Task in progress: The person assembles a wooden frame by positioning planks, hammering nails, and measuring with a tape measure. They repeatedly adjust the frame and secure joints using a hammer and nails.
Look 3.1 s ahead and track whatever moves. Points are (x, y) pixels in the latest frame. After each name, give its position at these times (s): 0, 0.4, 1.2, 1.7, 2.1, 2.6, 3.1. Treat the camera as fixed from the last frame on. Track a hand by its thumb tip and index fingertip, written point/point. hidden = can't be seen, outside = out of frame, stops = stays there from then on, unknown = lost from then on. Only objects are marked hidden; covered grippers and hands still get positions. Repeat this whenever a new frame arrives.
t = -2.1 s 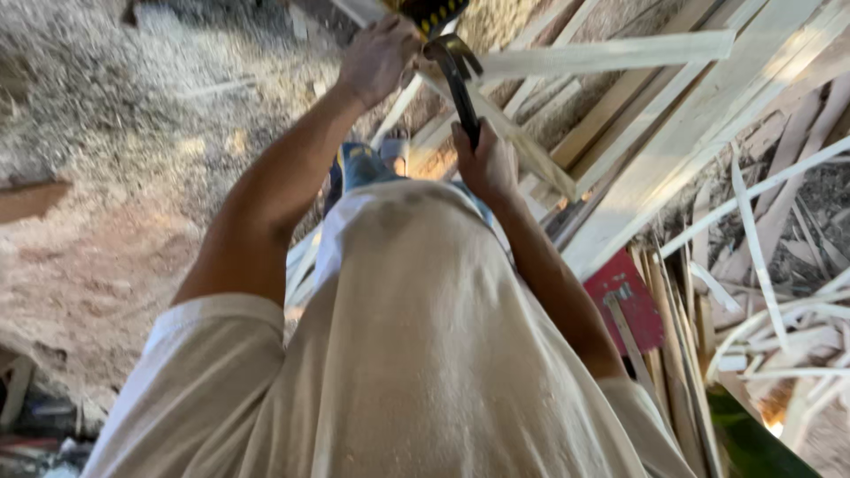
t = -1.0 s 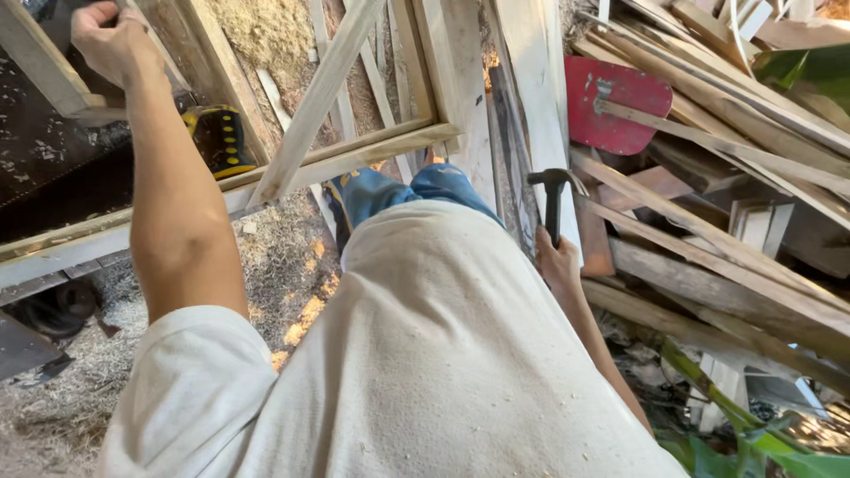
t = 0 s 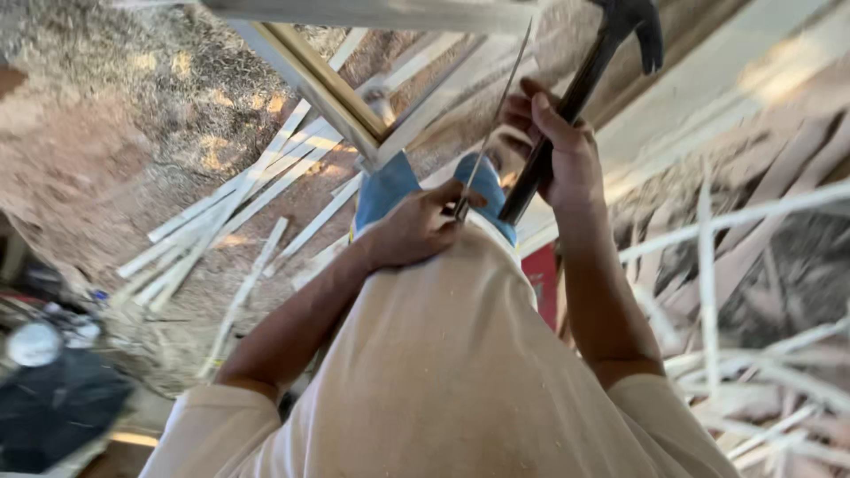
claw hammer with black handle: (579, 96) outside outside outside outside outside outside
metal try square: (491, 130) (366, 69) (327, 123) (342, 123) (335, 118) (330, 115) (335, 131)
left hand: (453, 222)/(476, 198) (393, 160)/(381, 129) (414, 121)/(398, 111) (398, 112)/(401, 114) (412, 106)/(384, 109) (414, 138)/(382, 116) (394, 132)/(367, 110)
right hand: (543, 94)/(523, 75) (366, 9)/(373, 14) (291, 42)/(291, 30) outside outside outside outside

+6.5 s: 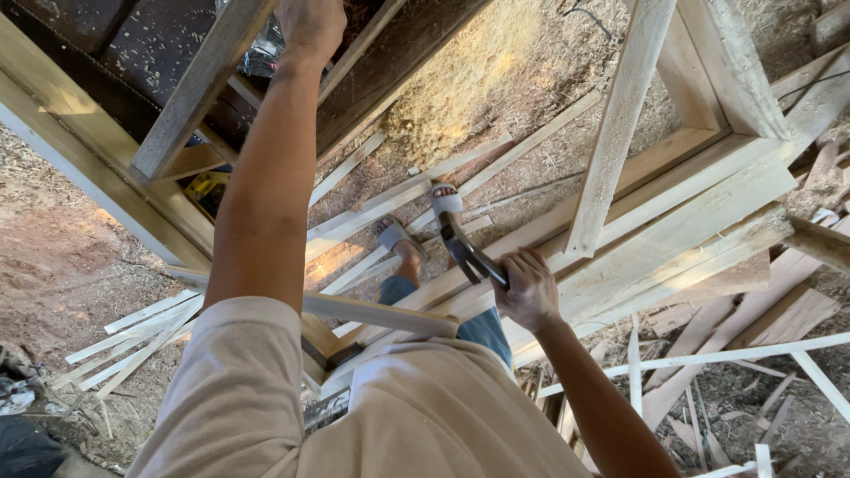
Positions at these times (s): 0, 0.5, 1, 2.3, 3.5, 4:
claw hammer with black handle: (478, 259) (479, 256) (489, 238) (479, 368) (497, 392) (478, 371)
small nail: hidden hidden hidden (449, 355) (474, 289) (469, 295)
right hand: (496, 270)/(498, 269) (494, 266)/(499, 267) (504, 253)/(515, 259) (445, 375)/(445, 368) (474, 404)/(474, 398) (458, 385)/(470, 386)

